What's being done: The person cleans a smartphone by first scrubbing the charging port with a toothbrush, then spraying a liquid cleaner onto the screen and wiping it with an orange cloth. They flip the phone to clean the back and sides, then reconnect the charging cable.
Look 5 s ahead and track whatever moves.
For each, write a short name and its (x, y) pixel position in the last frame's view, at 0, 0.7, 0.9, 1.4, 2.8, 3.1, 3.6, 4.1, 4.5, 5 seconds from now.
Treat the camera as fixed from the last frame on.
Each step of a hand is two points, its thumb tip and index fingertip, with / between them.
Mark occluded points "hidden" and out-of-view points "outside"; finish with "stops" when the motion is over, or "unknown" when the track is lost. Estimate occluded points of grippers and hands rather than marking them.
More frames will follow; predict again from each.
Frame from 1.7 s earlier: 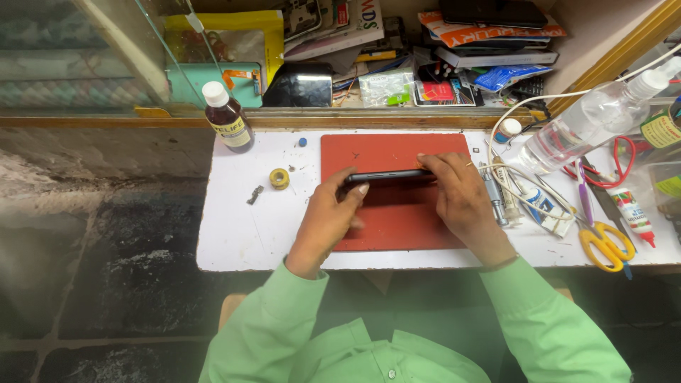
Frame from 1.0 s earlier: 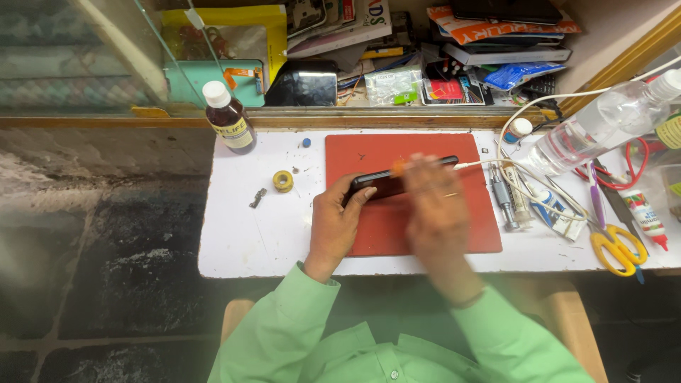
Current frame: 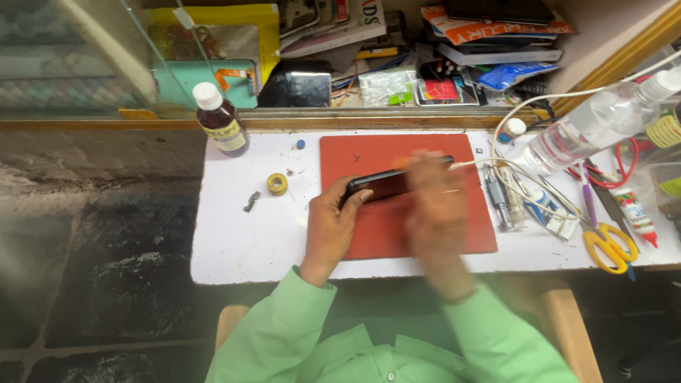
black smartphone: (398, 180) (409, 185) (412, 195) (407, 195) (408, 182) (406, 181) (405, 181) (403, 181) (404, 181) (389, 186)
orange cloth: (406, 163) (461, 207) (460, 186) (445, 184) hidden hidden hidden hidden hidden (467, 206)
left hand: (366, 193)/(363, 181) (372, 204)/(374, 187) (373, 207)/(383, 190) (373, 208)/(386, 191) (373, 199)/(374, 182) (371, 199)/(373, 182) (370, 198)/(372, 182) (365, 198)/(372, 182) (364, 199)/(370, 184) (355, 185)/(352, 168)
right hand: (420, 193)/(407, 157) (467, 204)/(456, 177) (435, 205)/(441, 179) (421, 204)/(415, 193) (432, 213)/(423, 190) (412, 204)/(394, 179) (408, 197)/(390, 179) (397, 208)/(376, 183) (399, 209)/(377, 182) (470, 181)/(461, 160)

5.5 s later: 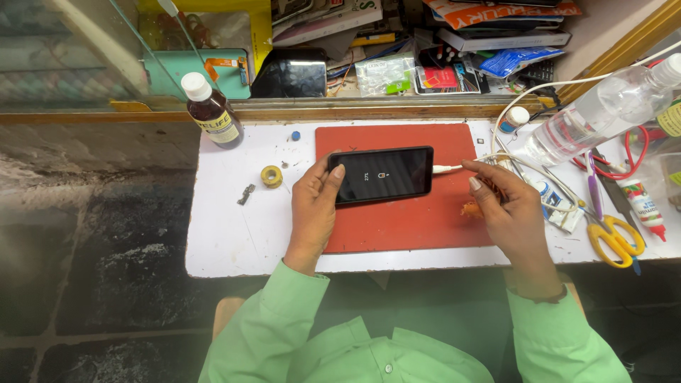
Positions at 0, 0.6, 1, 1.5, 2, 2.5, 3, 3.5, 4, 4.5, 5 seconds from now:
orange cloth: (475, 204) (461, 183) (402, 176) (393, 172) (383, 179) (390, 171) (377, 162) (357, 163) (384, 164) (363, 163) (366, 164)
left hand: (341, 167)/(347, 152) (325, 164)/(343, 154) (301, 159)/(342, 155) (283, 158)/(345, 156) (281, 158)/(345, 155) (283, 157)/(346, 154) (283, 159)/(345, 153) (287, 157)/(348, 152) (348, 198)/(351, 155) (348, 199)/(352, 155) (340, 197)/(354, 159)
right hand: (474, 183)/(466, 163) (471, 185)/(476, 157) (356, 218)/(376, 178) (351, 246)/(365, 177) (340, 253)/(355, 177) (344, 245)/(354, 173) (339, 244)/(358, 168) (322, 248)/(338, 170) (333, 223)/(363, 156) (325, 237)/(349, 164) (320, 251)/(331, 176)

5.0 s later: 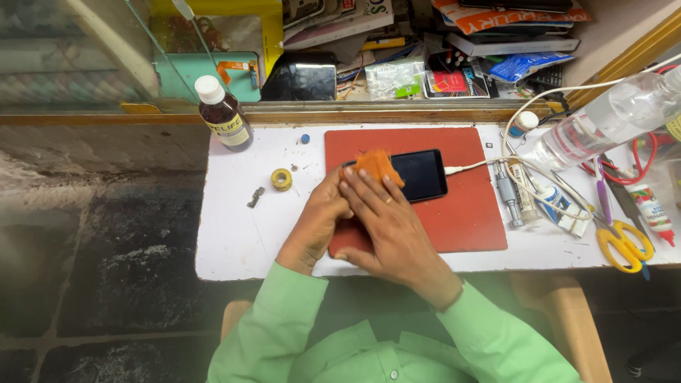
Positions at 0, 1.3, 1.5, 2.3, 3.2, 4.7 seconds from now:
black smartphone: (400, 178) (407, 181) (402, 185) (410, 187) (399, 203) (397, 202)
orange cloth: (376, 170) (379, 165) (453, 177) (464, 180) (465, 196) (447, 196)
left hand: (349, 203)/(362, 165) (363, 199)/(361, 168) (363, 202)/(363, 173) (368, 202)/(371, 187) (374, 238)/(353, 182) (364, 238)/(345, 161)
right hand: (329, 257)/(341, 182) (339, 231)/(364, 171) (437, 180)/(450, 150) (463, 189)/(467, 165) (454, 217)/(444, 195) (398, 247)/(423, 192)

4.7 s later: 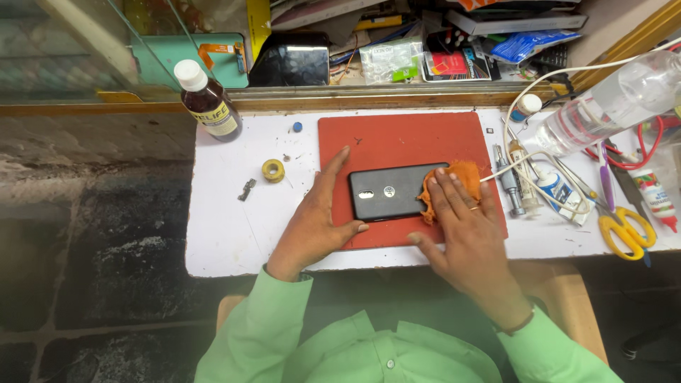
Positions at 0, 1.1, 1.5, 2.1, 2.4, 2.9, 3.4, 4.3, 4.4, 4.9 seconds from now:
black smartphone: (400, 191) (402, 190) (401, 188) (402, 193) (406, 186) (412, 177) (412, 179) (420, 184) (419, 182) (409, 182)
orange cloth: (453, 185) (365, 210) (377, 206) (447, 197) (456, 195) (462, 177) (467, 182) (420, 192) (397, 190) (433, 159)
left hand: (365, 229)/(345, 149) (368, 228)/(346, 149) (365, 227)/(343, 147) (372, 231)/(361, 179) (377, 223)/(366, 179) (373, 201)/(364, 174) (373, 201)/(365, 174) (338, 185)/(373, 157) (325, 181)/(370, 159) (377, 204)/(362, 157)
right hand: (401, 238)/(427, 180) (380, 216)/(362, 196) (384, 208)/(362, 194) (441, 232)/(437, 191) (445, 225)/(447, 186) (442, 210)/(465, 167) (465, 192)/(479, 161) (398, 221)/(391, 190) (372, 226)/(366, 187) (420, 179)/(418, 149)

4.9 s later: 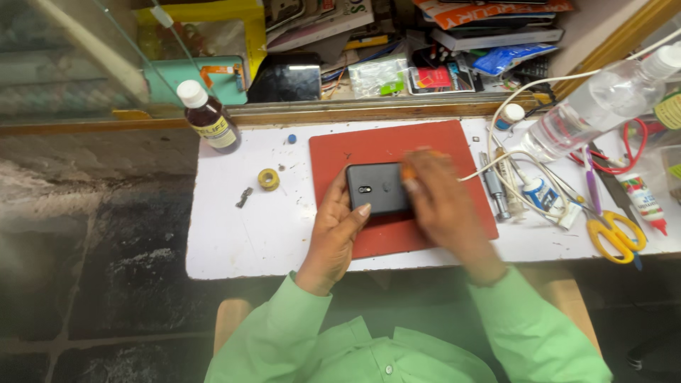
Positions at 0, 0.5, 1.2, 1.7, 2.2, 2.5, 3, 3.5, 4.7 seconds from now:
orange cloth: (417, 167) (433, 187) (418, 155) (477, 156) (421, 185) (370, 169) (350, 195) (387, 202) (408, 199)
left hand: (366, 210)/(353, 167) (365, 222)/(343, 168) (343, 226)/(334, 212) (349, 210)/(321, 212) (362, 238)/(327, 179) (360, 225)/(330, 151) (363, 227)/(329, 152) (361, 228)/(327, 153) (370, 263)/(345, 163)
right hand: (406, 186)/(403, 158) (418, 218)/(427, 176) (415, 171)/(409, 160) (495, 170)/(483, 137) (405, 225)/(417, 175) (347, 242)/(369, 179) (351, 259)/(360, 189) (360, 250)/(371, 185) (365, 266)/(393, 206)

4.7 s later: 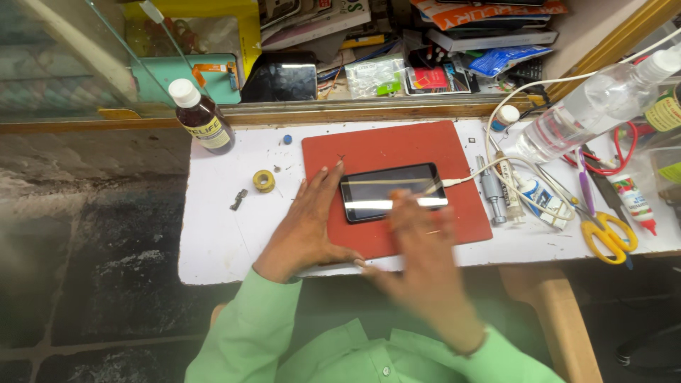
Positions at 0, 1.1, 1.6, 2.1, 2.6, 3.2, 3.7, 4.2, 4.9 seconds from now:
black smartphone: (394, 191) (390, 190) (392, 189) (391, 191) (393, 192) (404, 171) (395, 141) (404, 145) (403, 154)
orange cloth: (401, 198) (623, 190) stops
white charging cable: (497, 161) (505, 158) (505, 156) (504, 156) (507, 161) (503, 172) (544, 170) (563, 180) (552, 192)
left hand: (364, 265)/(338, 163) (359, 224)/(337, 155) (358, 223)/(335, 169) (357, 224)/(333, 173) (359, 226)/(337, 171) (364, 209)/(322, 127) (326, 162)/(373, 78) (337, 163)/(396, 83) (328, 174)/(394, 96)
right hand: (359, 269)/(388, 207) (456, 189)/(452, 182) (458, 188)/(458, 181) (459, 188)/(457, 182) (460, 188)/(458, 181) (475, 183)/(466, 165) (462, 191)/(462, 174) (472, 198)/(481, 181) (463, 208)/(477, 196)

